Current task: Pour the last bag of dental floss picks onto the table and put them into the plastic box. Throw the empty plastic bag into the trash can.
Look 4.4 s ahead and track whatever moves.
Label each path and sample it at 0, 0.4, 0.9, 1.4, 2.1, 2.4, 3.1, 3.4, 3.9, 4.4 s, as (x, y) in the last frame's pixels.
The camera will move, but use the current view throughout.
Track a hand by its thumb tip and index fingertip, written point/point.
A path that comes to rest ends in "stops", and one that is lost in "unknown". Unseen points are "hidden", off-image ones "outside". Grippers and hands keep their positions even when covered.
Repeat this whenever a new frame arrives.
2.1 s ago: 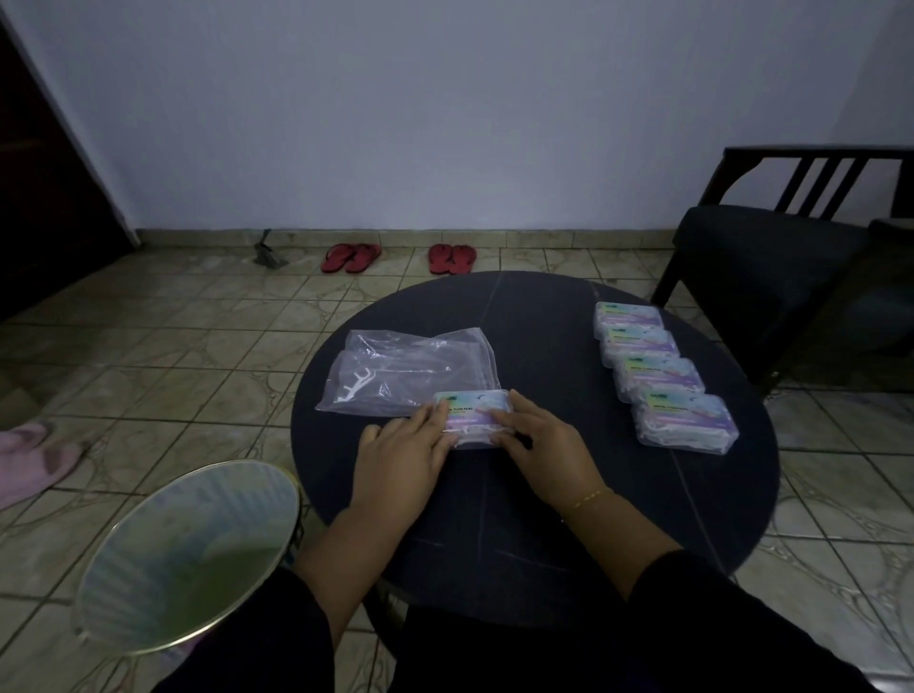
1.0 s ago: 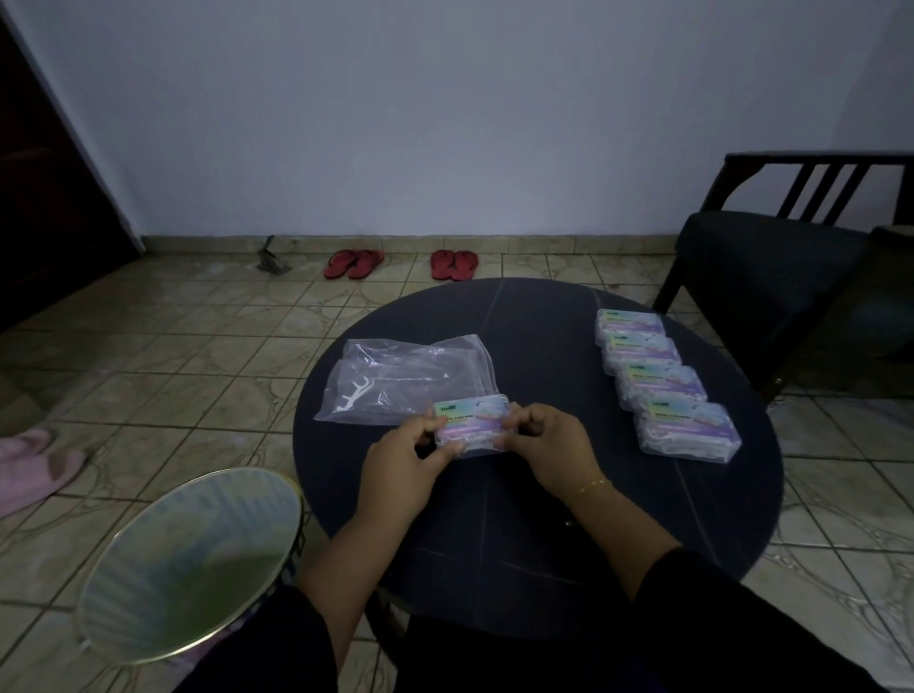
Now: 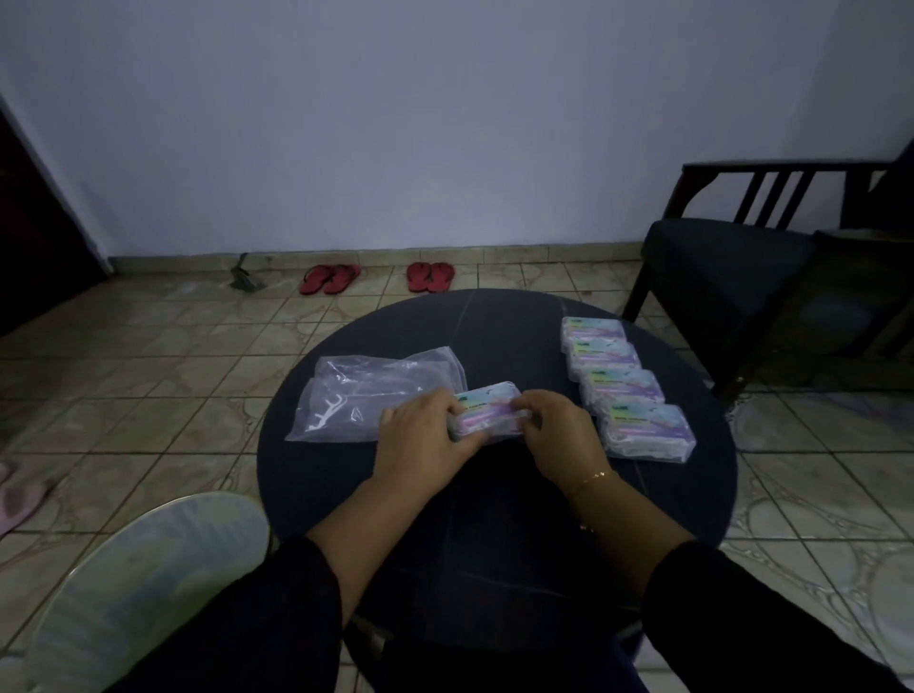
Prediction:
clear floss pick box with pastel label: (486, 412) (525, 389) (534, 375) stops
clear plastic bag: (376, 397) (376, 397) (384, 392) (399, 372) (400, 383) (397, 394) (422, 410) (439, 386) (465, 358) (463, 354)
few white dental floss picks: (323, 417) (323, 417) (345, 389) (366, 363) (367, 393) (365, 403) (377, 428) (399, 406) (450, 406) (480, 421)
left hand: (487, 424)/(461, 407) (533, 400)/(501, 386) (381, 395)/(376, 373) (370, 410)/(315, 384) (343, 363)/(335, 384) (326, 367)/(331, 380) (333, 374)/(345, 391) (358, 335)/(368, 353) (390, 291)/(395, 305) (381, 294)/(389, 308)
right hand: (523, 416)/(510, 398) (534, 404)/(535, 374) (432, 399)/(421, 373) (415, 399)/(434, 383) (450, 369)/(457, 361) (454, 364)/(465, 361) (485, 413)/(486, 430) (511, 436)/(491, 419) (518, 444)/(512, 417) (509, 452)/(501, 424)

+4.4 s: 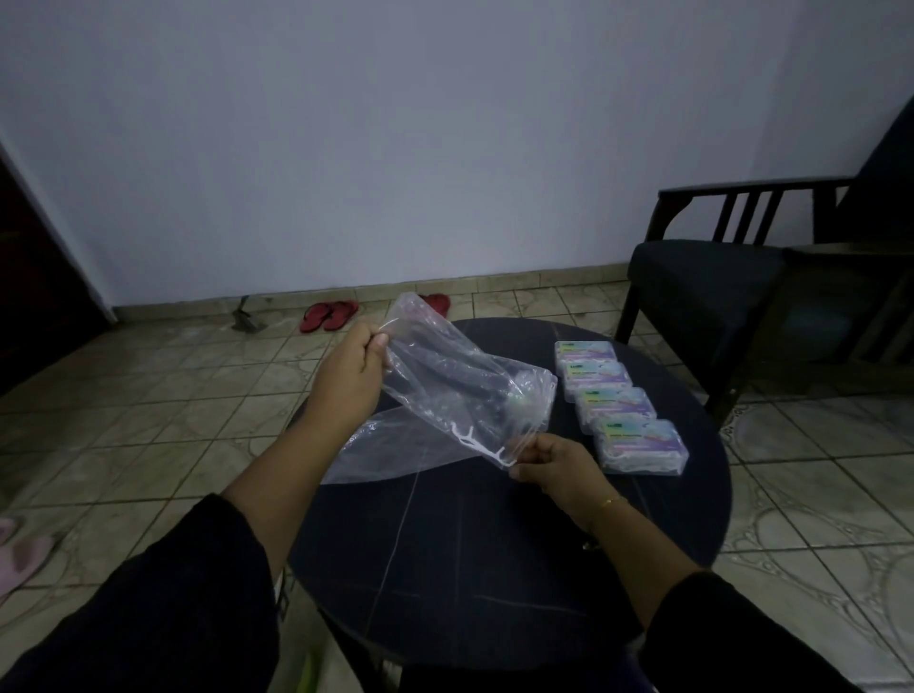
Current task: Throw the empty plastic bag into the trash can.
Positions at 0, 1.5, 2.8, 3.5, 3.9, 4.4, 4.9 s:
clear floss pick box with pastel label: (530, 399) (530, 399) (504, 381) (451, 416) (444, 413) stops
clear floss pick box with pastel label: (615, 409) (615, 409) (615, 409) (613, 408) (608, 410) (533, 434) (526, 449)
clear plastic bag: (461, 383) (446, 386) (393, 425) (374, 423) stops
few white dental floss picks: (481, 446) (502, 449) hidden (535, 484) stops
left hand: (382, 332)/(390, 344) (365, 342)/(375, 351) (418, 438)/(408, 410) (469, 414)/(473, 394) (549, 423)/(555, 401) (531, 445)/(514, 396) (520, 462)/(490, 400)
right hand: (511, 474)/(502, 448) (510, 471)/(510, 458) (492, 400)/(492, 390) (563, 408)/(581, 388) (592, 426)/(610, 406) (544, 434)/(533, 413) (521, 466)/(516, 433)

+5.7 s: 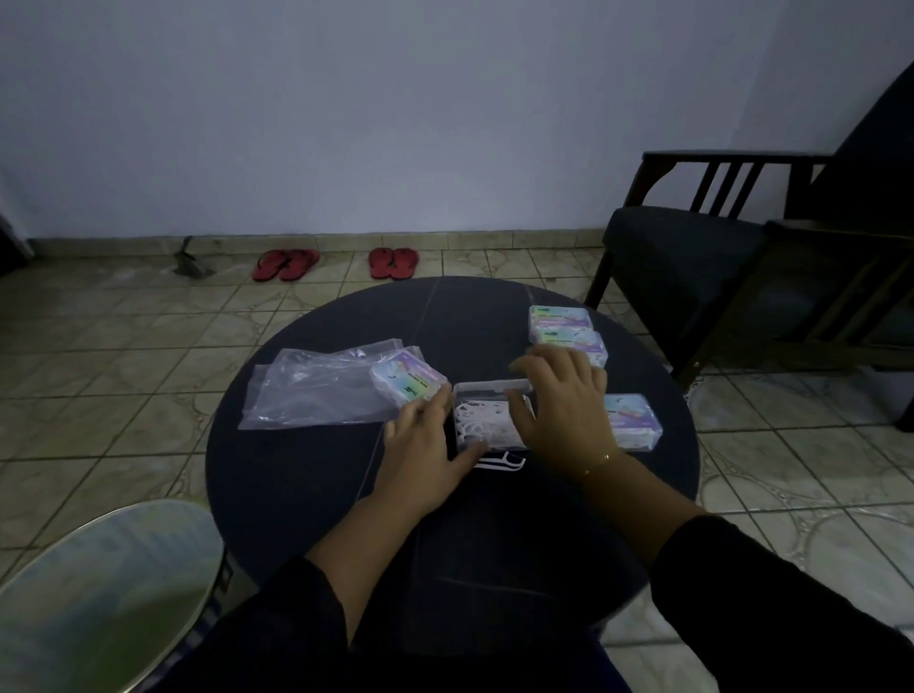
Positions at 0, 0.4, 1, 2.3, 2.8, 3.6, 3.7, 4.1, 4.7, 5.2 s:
clear floss pick box with pastel label: (408, 379) (408, 379) (408, 379) (408, 379) (408, 379) (414, 378) (417, 376) (419, 358) (416, 315) (404, 310)
clear floss pick box with pastel label: (491, 421) (493, 425) (492, 423) (493, 421) (502, 419) (514, 373) (508, 368) (492, 353) (479, 314) (473, 307)
few white dental floss picks: (500, 462) (490, 462) (496, 468) (490, 426) hidden hidden hidden hidden hidden hidden
left hand: (483, 436)/(443, 373) (482, 437)/(446, 391) (478, 438)/(456, 380) (484, 441)/(442, 381) (480, 440)/(475, 403) (433, 406)/(420, 364) (441, 408)/(426, 357) (442, 376)/(406, 323) (428, 332)/(430, 297) (391, 322)/(409, 300)
right hand: (509, 395)/(511, 375) (499, 489)/(507, 475) (501, 469)/(513, 452) (516, 436)/(516, 414) (509, 455)/(510, 438) (497, 410)/(497, 371) (495, 400)/(495, 363) (476, 387)/(479, 354) (464, 338)/(469, 311) (459, 333)/(464, 305)

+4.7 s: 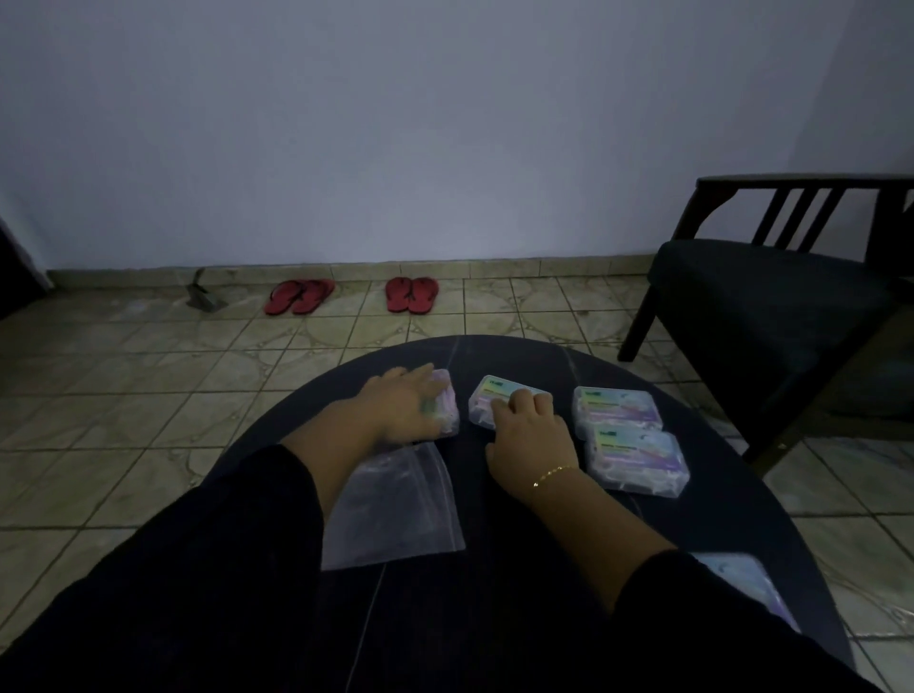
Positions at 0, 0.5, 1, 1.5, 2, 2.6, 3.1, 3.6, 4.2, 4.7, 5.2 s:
clear floss pick box with pastel label: (428, 402) (414, 393) (412, 394) stops
clear floss pick box with pastel label: (510, 404) (502, 393) (479, 393) stops
clear floss pick box with pastel label: (615, 409) (615, 409) (615, 409) (574, 396) (550, 391) stops
clear floss pick box with pastel label: (637, 460) (637, 460) (637, 460) (637, 460) (637, 460) (637, 459) (527, 443) (451, 438) stops
clear floss pick box with pastel label: (743, 589) (743, 589) (743, 589) (743, 589) (743, 589) (743, 589) (652, 502) (570, 450) (526, 427) (533, 421) (533, 421)
clear plastic bag: (364, 507) (364, 507) (364, 507) (364, 507) (364, 507) (364, 507) (364, 507) (364, 507) (364, 507) (269, 544) (208, 571)
clear plastic bag: (371, 520) (371, 520) (371, 520) (371, 520) (371, 520) (371, 520) (371, 520) (371, 520) (371, 520) (227, 592) (151, 623)
left hand: (443, 423)/(446, 373) (397, 406)/(421, 375) (416, 405)/(421, 376) (476, 412)/(481, 373) (477, 419)/(480, 373) (603, 476)/(625, 420) (532, 488)/(527, 429) (463, 485)/(443, 427) (450, 472)/(441, 421) (298, 461)/(266, 408) (204, 521)/(143, 510)
right hand: (489, 436)/(496, 395) (483, 426)/(490, 386) (464, 433)/(470, 381) (539, 420)/(561, 384) (535, 409)/(531, 383) (633, 493)/(638, 484) (642, 485)/(621, 454) (547, 445)/(565, 415) (507, 443)/(511, 404) (385, 480)/(393, 451) (316, 534)/(332, 471)

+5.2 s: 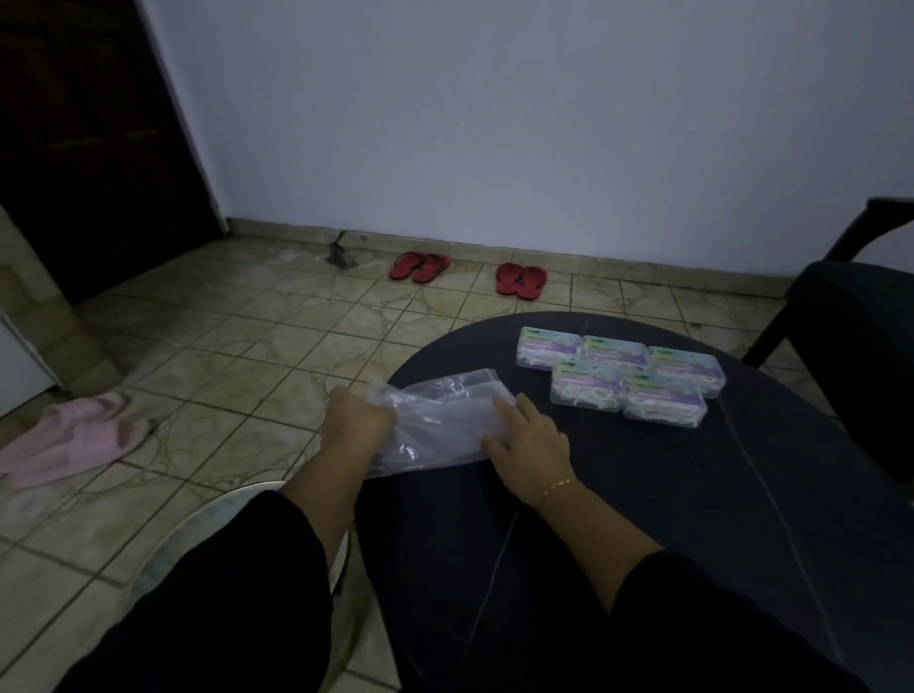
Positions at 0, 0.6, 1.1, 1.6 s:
clear plastic bag: (433, 423) (258, 524) (294, 538) (286, 587)
clear plastic bag: (433, 427) (257, 529) (293, 542) (285, 591)
left hand: (394, 407)/(348, 391) (199, 544)/(172, 562) (228, 587)/(157, 614) (243, 583)/(190, 580)
right hand: (484, 431)/(495, 391) (305, 496)/(349, 432) (344, 480)/(357, 433) (345, 482)/(361, 434)

